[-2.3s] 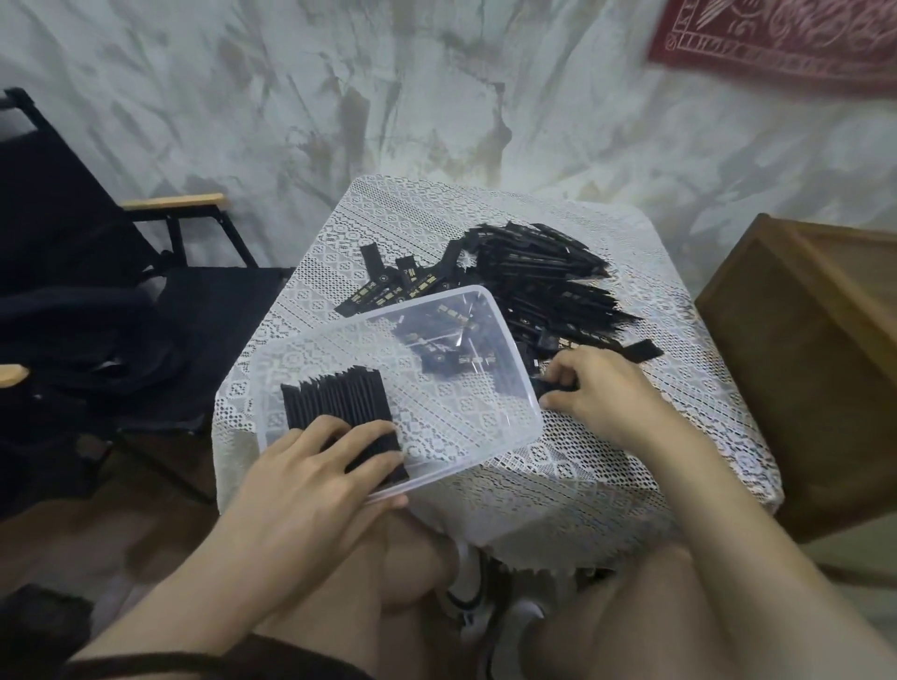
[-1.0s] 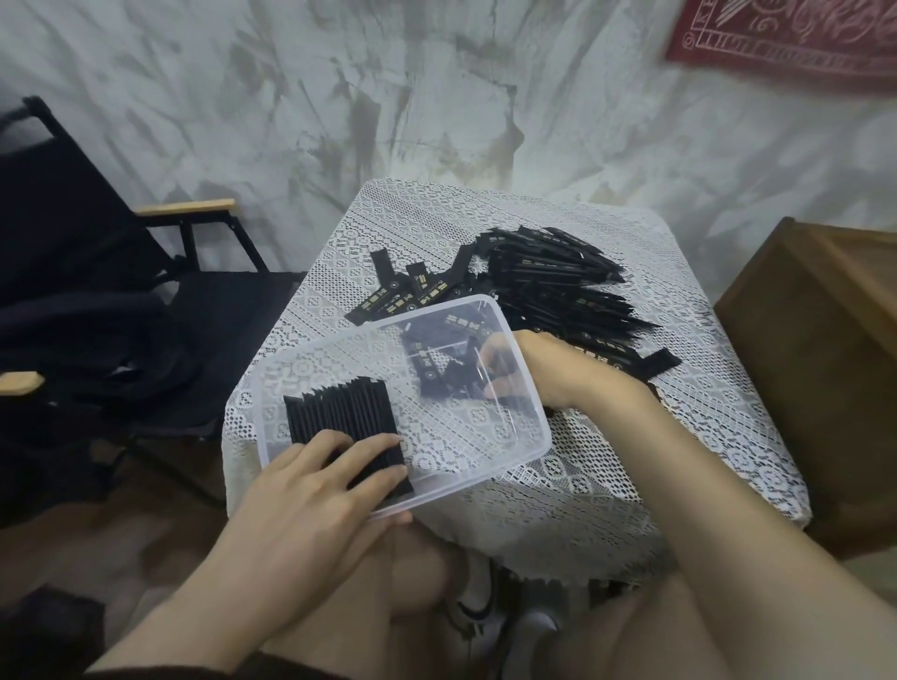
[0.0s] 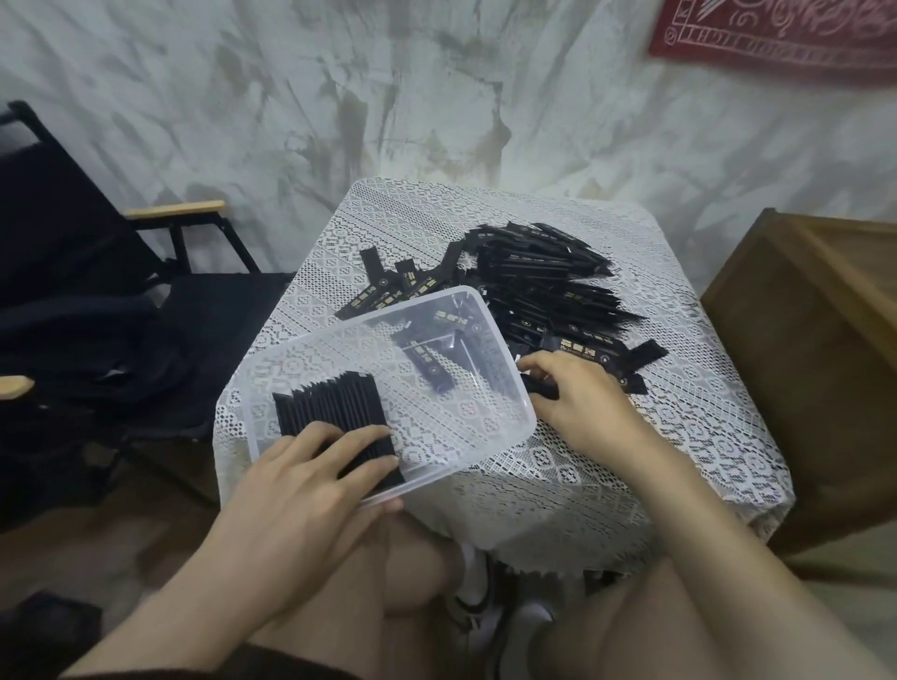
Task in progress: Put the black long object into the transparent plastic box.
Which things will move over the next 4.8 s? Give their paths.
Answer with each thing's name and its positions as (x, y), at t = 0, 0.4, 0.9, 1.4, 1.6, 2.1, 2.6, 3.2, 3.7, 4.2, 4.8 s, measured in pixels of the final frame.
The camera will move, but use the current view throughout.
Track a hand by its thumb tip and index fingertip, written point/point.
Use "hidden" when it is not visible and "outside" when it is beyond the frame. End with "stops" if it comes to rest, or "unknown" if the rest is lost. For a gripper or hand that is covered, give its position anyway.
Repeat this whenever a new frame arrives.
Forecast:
bunch of long black sachets: (538, 386) (543, 388) (538, 383) (524, 385) (525, 383) (544, 397) (399, 364) (403, 416) stops
left hand: (394, 496)/(383, 462) (395, 499)/(383, 464) (393, 497)/(381, 463) (394, 498)/(382, 464) (394, 498)/(382, 463) (394, 497)/(383, 462) (391, 494)/(384, 462) (392, 493)/(379, 462) (394, 493)/(381, 439) (381, 510)/(385, 456) (376, 512)/(382, 456)
right hand: (521, 395)/(516, 362) (534, 395)/(531, 377) (517, 390)/(510, 364) (499, 400)/(461, 347) (514, 399)/(480, 356) (545, 401)/(541, 387) (395, 379)/(411, 358) (391, 400)/(404, 389) (397, 408)/(400, 401) (395, 425)/(400, 406) (392, 408)/(403, 402)

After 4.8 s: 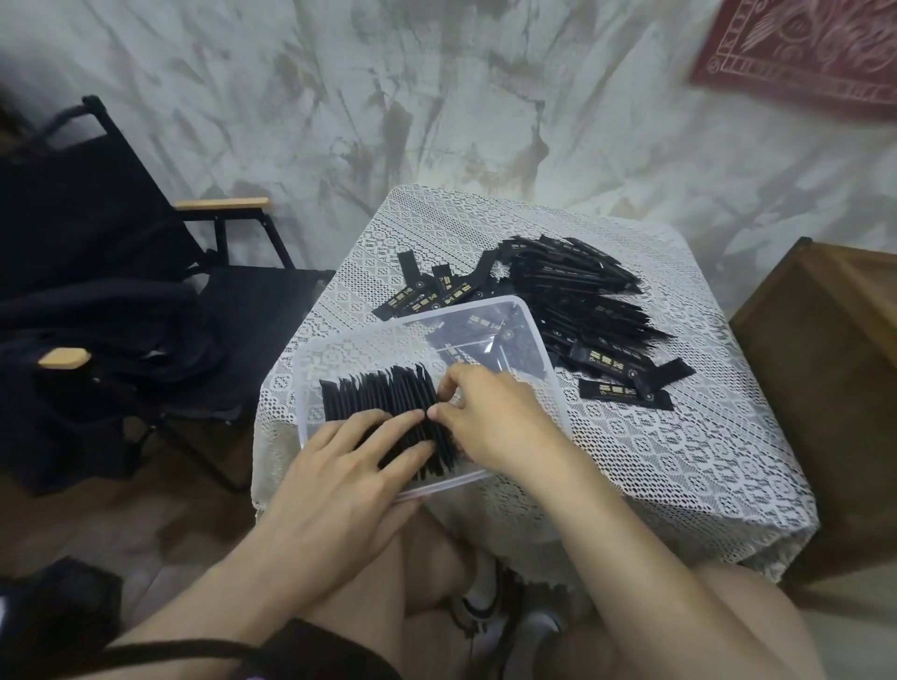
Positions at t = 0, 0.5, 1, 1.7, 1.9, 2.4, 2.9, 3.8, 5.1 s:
bunch of long black sachets: hidden hidden hidden (608, 363) (608, 363) (616, 352) (614, 350) (585, 379) (449, 406)
left hand: (409, 500)/(416, 448) (416, 508)/(434, 448) (425, 501)/(436, 448) (443, 492)/(422, 467) (447, 492)/(427, 463) (460, 496)/(429, 463) (462, 490)/(429, 464) (461, 492)/(427, 462) (460, 495)/(423, 474)
right hand: (428, 403)/(438, 399) (440, 419)/(441, 415) (437, 411)/(437, 414) (460, 395)/(431, 393) (454, 358)/(447, 353) (602, 369)/(614, 336) (613, 356)/(607, 338) (585, 390)/(581, 392) (435, 393)/(460, 388)

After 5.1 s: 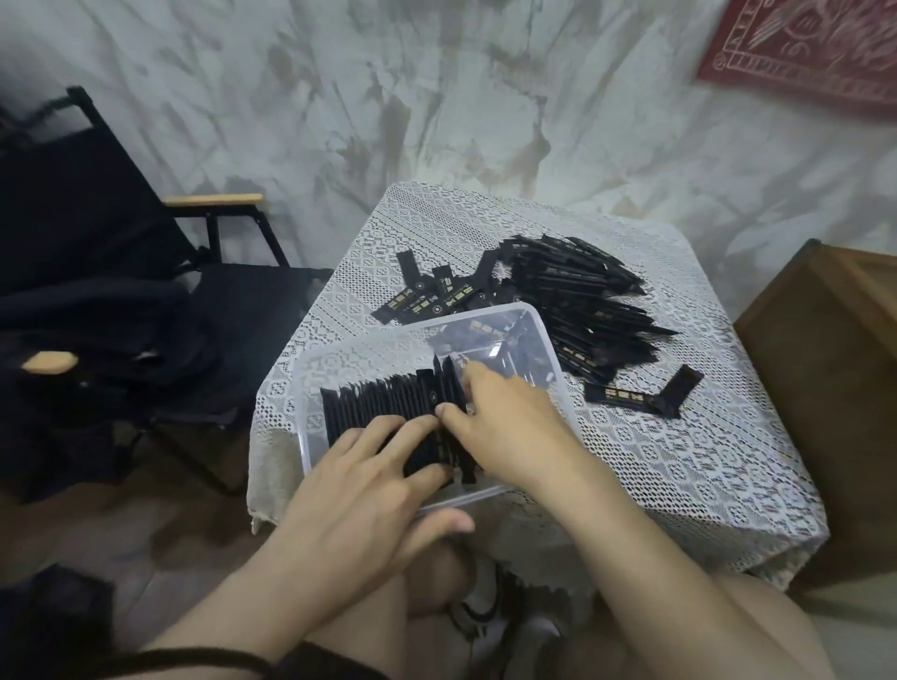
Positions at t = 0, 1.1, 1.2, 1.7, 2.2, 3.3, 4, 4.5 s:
bunch of long black sachets: (626, 400) (626, 400) (626, 400) (626, 400) (626, 400) (665, 401) stops
left hand: (467, 509)/(427, 485) (464, 508)/(449, 451) (462, 507)/(448, 457) (468, 513)/(462, 455) (469, 506)/(439, 470) (481, 498)/(450, 468) stops
right hand: (439, 401)/(464, 395) (445, 399)/(426, 351) (443, 402)/(432, 348) (467, 398)/(435, 365) (471, 401)/(439, 368) (657, 379)/(669, 391) (646, 377)/(668, 401) (634, 381)/(648, 390)

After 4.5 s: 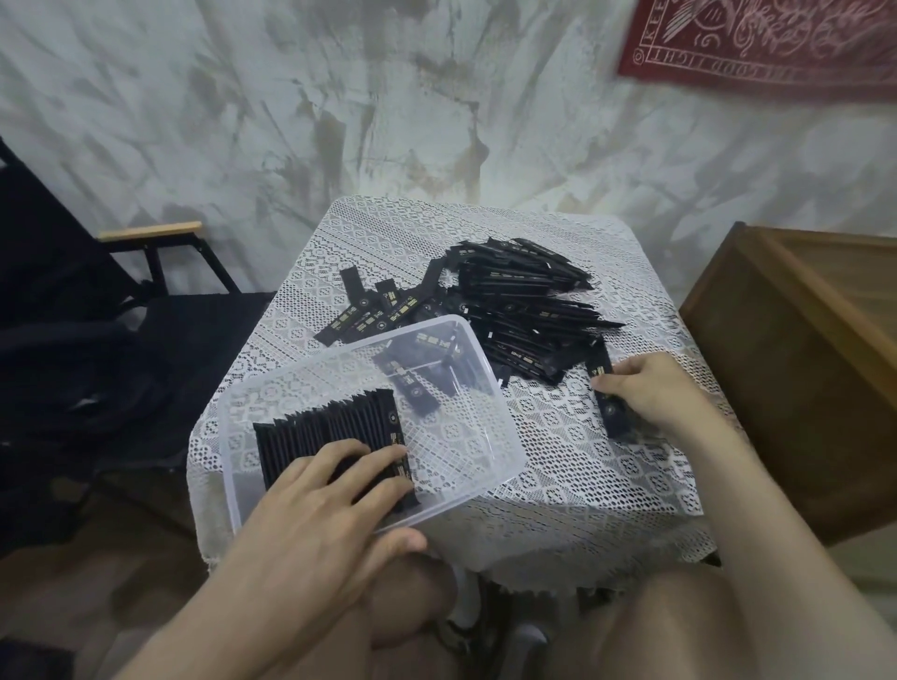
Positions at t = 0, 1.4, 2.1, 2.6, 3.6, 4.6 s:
bunch of long black sachets: (608, 391) (568, 321) (562, 366) (561, 389) (398, 422) (405, 439)
left hand: (421, 522)/(396, 491) (421, 527)/(394, 489) (420, 522)/(394, 492) (420, 521)/(394, 492) (422, 527)/(386, 509) (420, 526)/(402, 466)
right hand: (583, 379)/(598, 386) (558, 332)/(554, 315) (565, 378)/(567, 365) (572, 395)/(573, 396) (395, 414)/(411, 404) (403, 423)/(379, 371)

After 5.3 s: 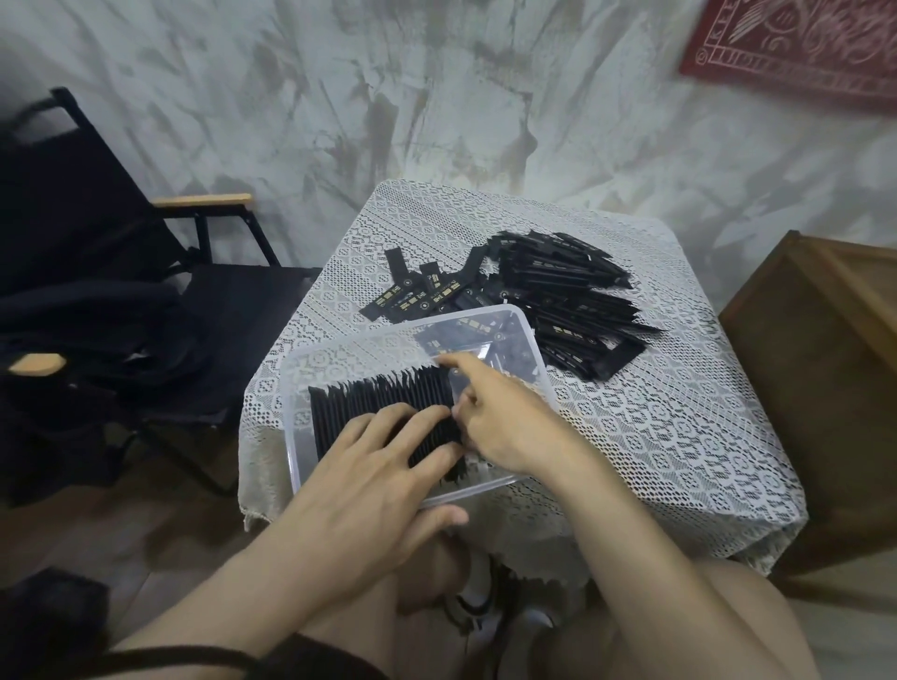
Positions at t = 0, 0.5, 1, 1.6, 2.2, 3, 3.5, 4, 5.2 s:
transparent plastic box: (422, 408) (420, 412) (419, 413) (424, 414) (424, 414) (421, 413) (423, 417) (427, 418) (442, 428)
bunch of long black sachets: hidden (577, 357) (577, 357) (562, 347) (564, 344) (454, 390) (460, 406) (460, 413) (477, 425)
left hand: (460, 510)/(438, 456) (455, 512)/(439, 455) (455, 506)/(438, 455) (470, 513)/(439, 458) (470, 513)/(438, 459) (471, 507)/(435, 456) (469, 516)/(440, 460) (466, 521)/(449, 450) (477, 524)/(464, 446)
right hand: (462, 400)/(433, 353) (459, 402)/(435, 350) (478, 384)/(462, 356) (555, 358)/(569, 320) (573, 351)/(573, 353) (475, 399)/(475, 383) (459, 417)/(474, 402) (474, 410)/(464, 379) (498, 431)/(483, 390)

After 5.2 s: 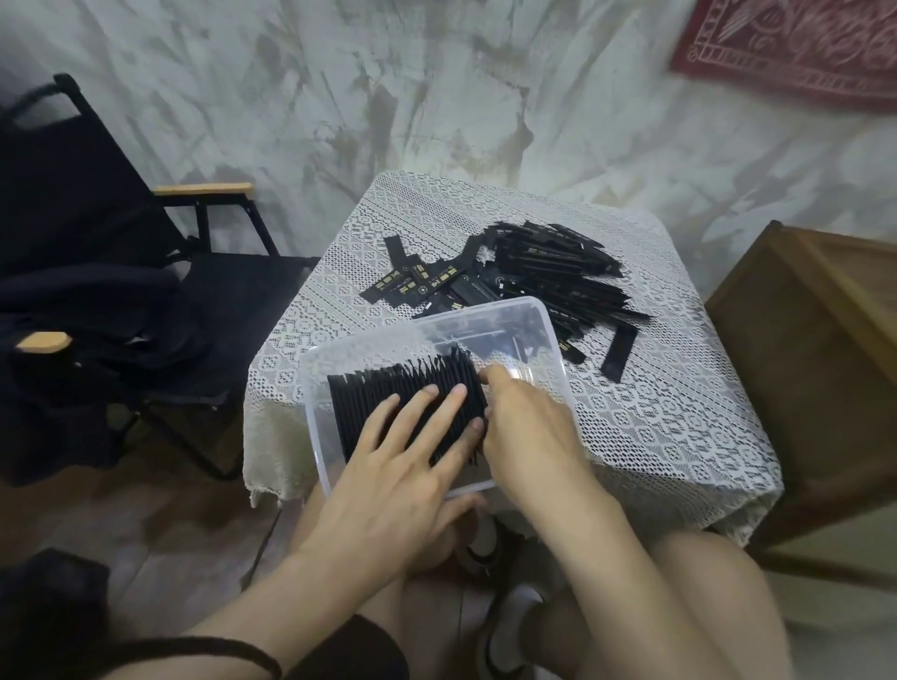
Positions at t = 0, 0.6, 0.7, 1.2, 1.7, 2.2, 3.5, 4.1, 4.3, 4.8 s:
transparent plastic box: (439, 401) (429, 403) (429, 406) (436, 403) (439, 412) (439, 417) (436, 420) (432, 415) (435, 418) (447, 422)
bunch of long black sachets: (472, 397) (459, 400) (459, 400) (471, 406) (471, 415) (472, 419) (476, 418) hidden hidden hidden
bunch of long black sachets: hidden hidden hidden hidden hidden (560, 341) (555, 350) (492, 376) (492, 393) (484, 417)
left hand: (472, 490)/(460, 419) (458, 492)/(452, 418) (479, 501)/(459, 423) (452, 420)/(468, 366) (463, 435)/(468, 386) (460, 437)/(461, 398) (458, 433)/(458, 400) (459, 433)/(458, 395) (461, 436)/(461, 398) (459, 445)/(470, 391)
right hand: (492, 402)/(478, 365) (478, 406)/(463, 377) (481, 408)/(465, 380) (493, 406)/(471, 370) (496, 419)/(484, 388) (513, 453)/(487, 425) (540, 338)/(548, 332) (484, 389)/(486, 371) (497, 403)/(505, 387) (498, 422)/(489, 399)

